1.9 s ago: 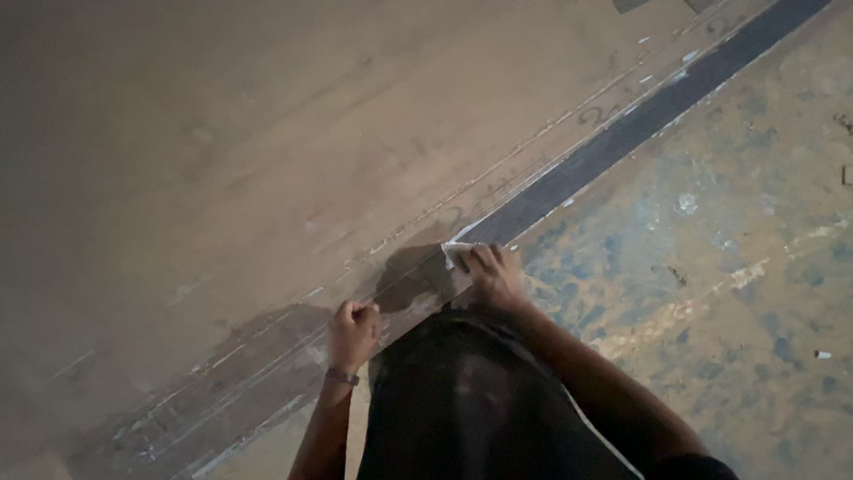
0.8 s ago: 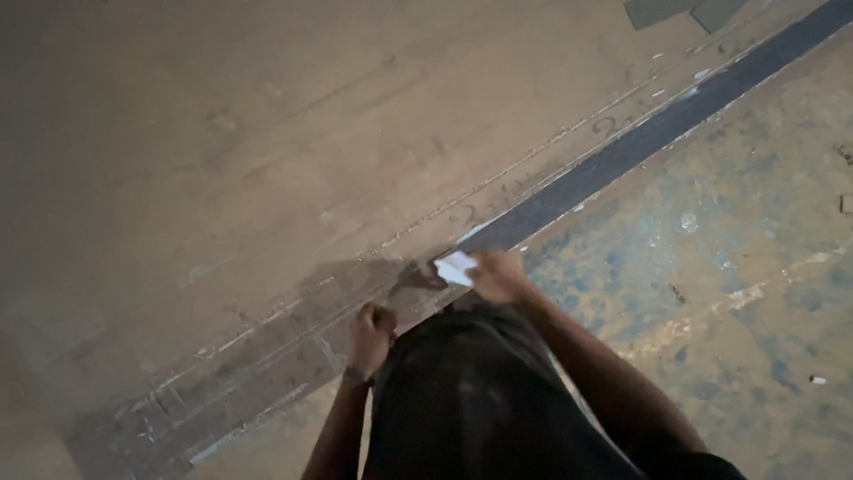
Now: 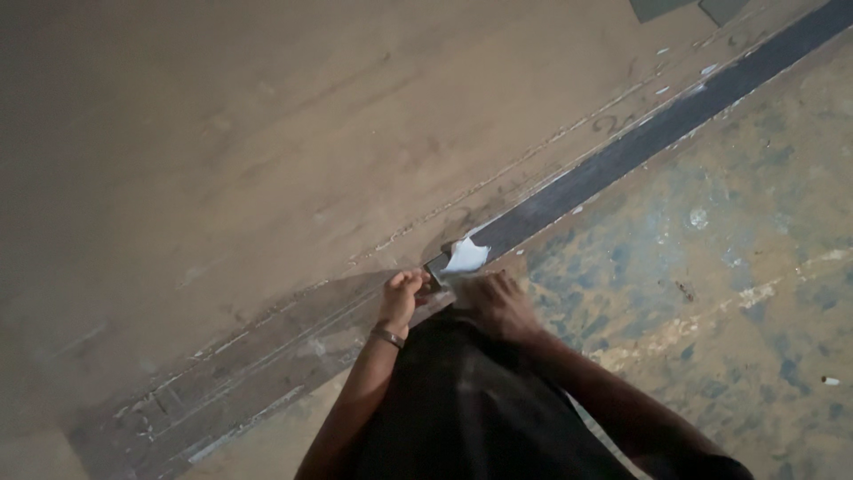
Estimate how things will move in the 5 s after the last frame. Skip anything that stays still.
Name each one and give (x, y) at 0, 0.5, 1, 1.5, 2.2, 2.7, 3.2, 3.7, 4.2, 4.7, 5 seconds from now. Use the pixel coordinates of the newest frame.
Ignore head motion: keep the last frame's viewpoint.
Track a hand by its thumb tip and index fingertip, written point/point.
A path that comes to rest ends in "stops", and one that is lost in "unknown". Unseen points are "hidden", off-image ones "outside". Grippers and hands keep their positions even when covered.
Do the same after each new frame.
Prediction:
white glue spreader card: (462, 285) (462, 241) (454, 255) (473, 262) (473, 234) (460, 251) (458, 286) (466, 278) (490, 235) (466, 243) (448, 288)
long dark laminate strip: (646, 139) (648, 144) (656, 135) (657, 133) (650, 131) (656, 132) (652, 131) (652, 129) (652, 123) (664, 130) (660, 130)
left hand: (418, 276)/(423, 276) (418, 273)/(421, 271) (418, 269)/(422, 270) (419, 264)/(425, 265) (418, 260)/(425, 258) (418, 251)/(432, 252) (419, 239)/(441, 245) (434, 248)/(438, 248) (436, 246)/(440, 252) (412, 241)/(442, 250) (415, 237)/(450, 251)
right hand: (477, 308)/(469, 286) (475, 248)/(467, 238) (474, 272)/(453, 262) (465, 301)/(466, 267) (482, 249)/(484, 248) (470, 260)/(467, 250) (473, 286)/(465, 280) (467, 298)/(465, 267) (499, 244)/(495, 244) (474, 254)/(468, 246) (465, 293)/(455, 278)

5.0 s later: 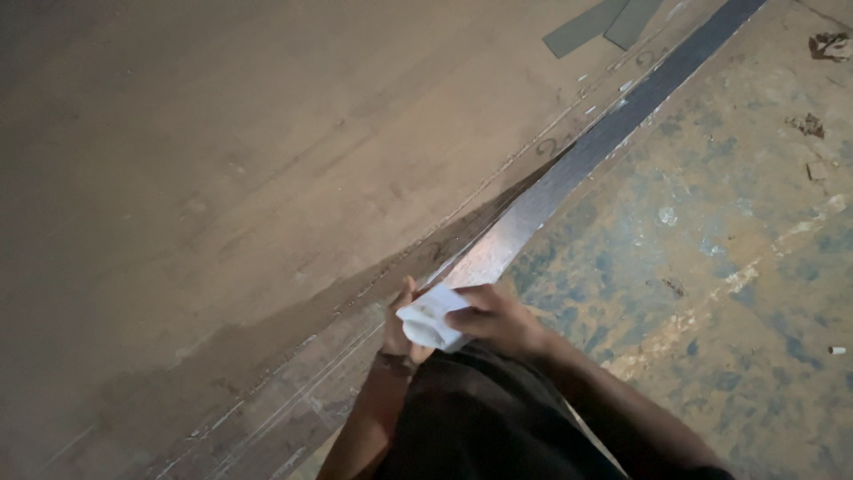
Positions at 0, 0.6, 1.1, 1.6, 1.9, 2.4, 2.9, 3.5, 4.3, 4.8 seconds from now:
white glue spreader card: (436, 317) (461, 310) (477, 244) (452, 261) (451, 274) (593, 254) (635, 246) (690, 245) (702, 228) (683, 220)
long dark laminate strip: (605, 136) (601, 136) (609, 131) (619, 129) (614, 134) (601, 130) (560, 151) (621, 140) stops
short grey laminate strip: (633, 20) (633, 20) (633, 20) (633, 20) (633, 20) (633, 20) (633, 20) (633, 20) (635, 41) (624, 58)
left hand: (402, 276)/(437, 284) (428, 284)/(451, 274) (422, 278)/(432, 278) (408, 263)/(430, 267) (409, 263)/(433, 268) (404, 260)/(411, 272) (380, 323)/(368, 314) (521, 250)/(518, 243) (536, 115)/(526, 99) (538, 116)/(533, 105)
right hand: (452, 319)/(442, 307) (469, 333)/(466, 301) (486, 253)/(482, 249) (467, 268)/(457, 263) (474, 274)/(457, 267) (607, 265)/(593, 255) (615, 265)/(624, 249) (693, 257)/(688, 238) (710, 239)/(704, 223) (693, 225)/(681, 216)

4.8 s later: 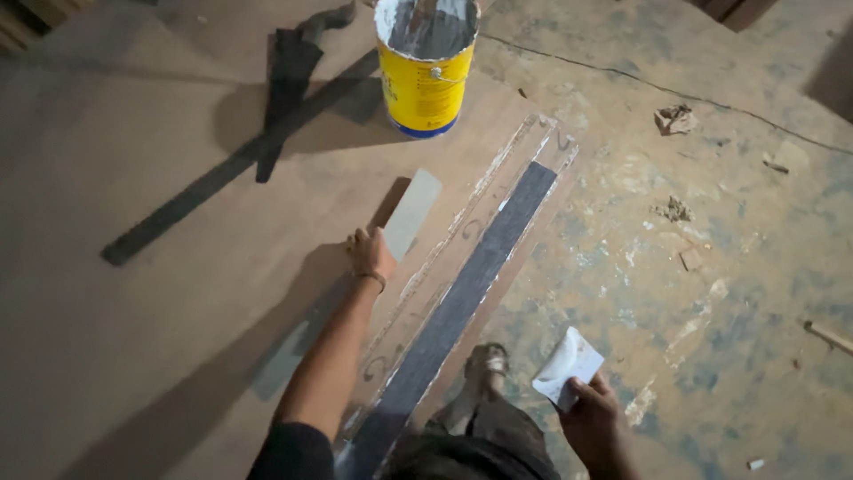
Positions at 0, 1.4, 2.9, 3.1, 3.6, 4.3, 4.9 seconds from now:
white glue spreader card: (568, 368) (338, 440) outside outside outside outside outside
short grey laminate strip: (408, 216) outside outside outside outside outside outside
left hand: (389, 248)/(379, 239) outside outside outside outside outside outside
right hand: (577, 379)/(567, 356) (357, 447)/(344, 427) outside outside outside outside outside

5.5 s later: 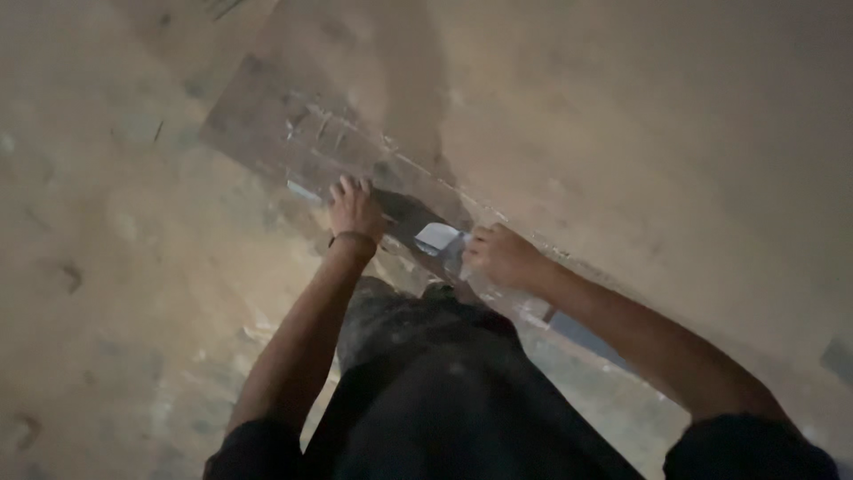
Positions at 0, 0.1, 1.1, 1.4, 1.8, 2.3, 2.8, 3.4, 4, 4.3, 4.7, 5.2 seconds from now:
white glue spreader card: (469, 259) (470, 261) (491, 268) (528, 292) (512, 285) (528, 289) (518, 285) (594, 258) (550, 255) (526, 276) (524, 293) (541, 281)
short grey laminate strip: (433, 237) (435, 240) (442, 242) (442, 240) (442, 246) (444, 247) (443, 248) (455, 243) (466, 232) (465, 250) (453, 259) (448, 267)
left hand: (374, 211)/(367, 184) (374, 205)/(368, 190) (378, 222)/(362, 185) (379, 223)/(364, 186) (376, 211)/(364, 187) (382, 229)/(364, 192) (378, 224)/(361, 193) (396, 225)/(372, 180) (412, 225)/(379, 181) (408, 243)/(383, 196) (403, 248)/(378, 198) (391, 251)/(372, 204)
right hand: (484, 269)/(473, 263) (494, 273)/(482, 261) (524, 271)/(500, 260) (549, 309)/(533, 285) (525, 293)/(518, 281) (548, 307)/(529, 279) (533, 290)/(525, 282) (600, 271)/(596, 255) (556, 278)/(556, 269) (543, 292)/(536, 275) (538, 303)/(539, 290) (561, 297)/(552, 277)

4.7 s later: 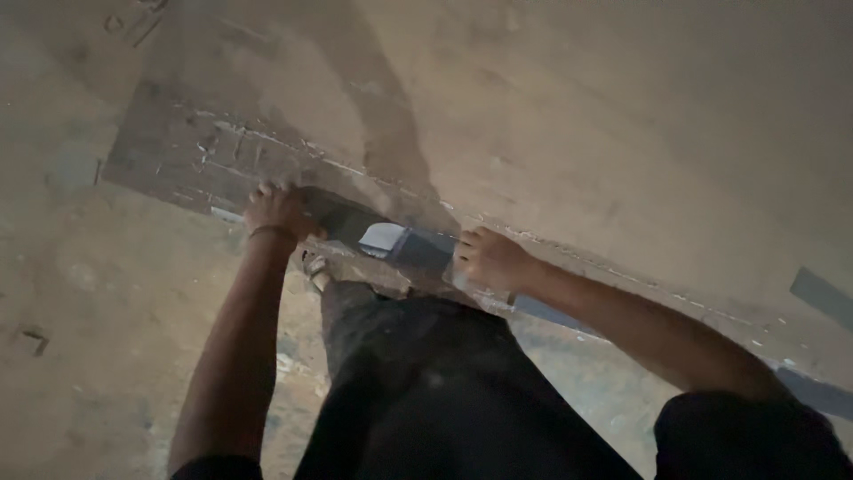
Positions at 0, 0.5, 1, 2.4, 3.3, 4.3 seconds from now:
white glue spreader card: (460, 268) (472, 255) (474, 281) (466, 250) (411, 271) (482, 255)
short grey laminate strip: (384, 241) (382, 251) (391, 249) (435, 252) (455, 265) (464, 251)
left hand: (325, 238)/(290, 187) (314, 243)/(285, 194) (324, 246)/(297, 202) (350, 248)/(329, 216) (334, 268)/(336, 228) (344, 269)/(351, 224)
right hand: (475, 277)/(476, 263) (495, 269)/(482, 250) (481, 296)/(476, 272) (459, 269)/(465, 262) (414, 291)/(411, 270) (466, 276)/(466, 284)

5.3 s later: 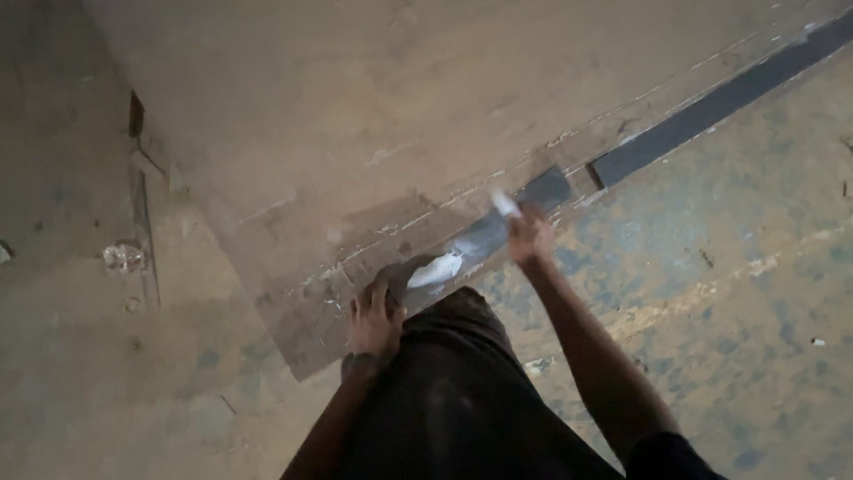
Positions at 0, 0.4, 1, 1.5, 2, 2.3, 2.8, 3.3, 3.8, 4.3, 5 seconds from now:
white glue spreader card: (505, 205) (520, 215) (418, 282) (450, 259) (423, 255) (410, 272) (432, 261) (450, 267) (454, 253) (423, 259) (474, 249)
short grey laminate strip: (472, 241) (467, 242) (470, 239) (473, 234) (471, 234) (474, 232) (482, 232) (479, 238) stops
left hand: (404, 314)/(384, 283) (400, 313)/(380, 286) (396, 312)/(380, 278) (396, 307)/(379, 279) (383, 292)/(389, 287) (386, 286)/(390, 286) (391, 283)/(395, 282) (386, 281)/(389, 287) (383, 289)/(385, 283) (393, 289)/(394, 287) (391, 290)/(394, 288)
right hand: (503, 232)/(510, 220) (523, 220)/(522, 219) (433, 289)/(429, 280) (462, 269)/(454, 259) (430, 282)/(429, 264) (419, 283)/(420, 280) (446, 278)/(440, 262) (475, 279)/(461, 271) (458, 256)/(458, 241) (429, 242)/(437, 248) (485, 245)/(492, 240)

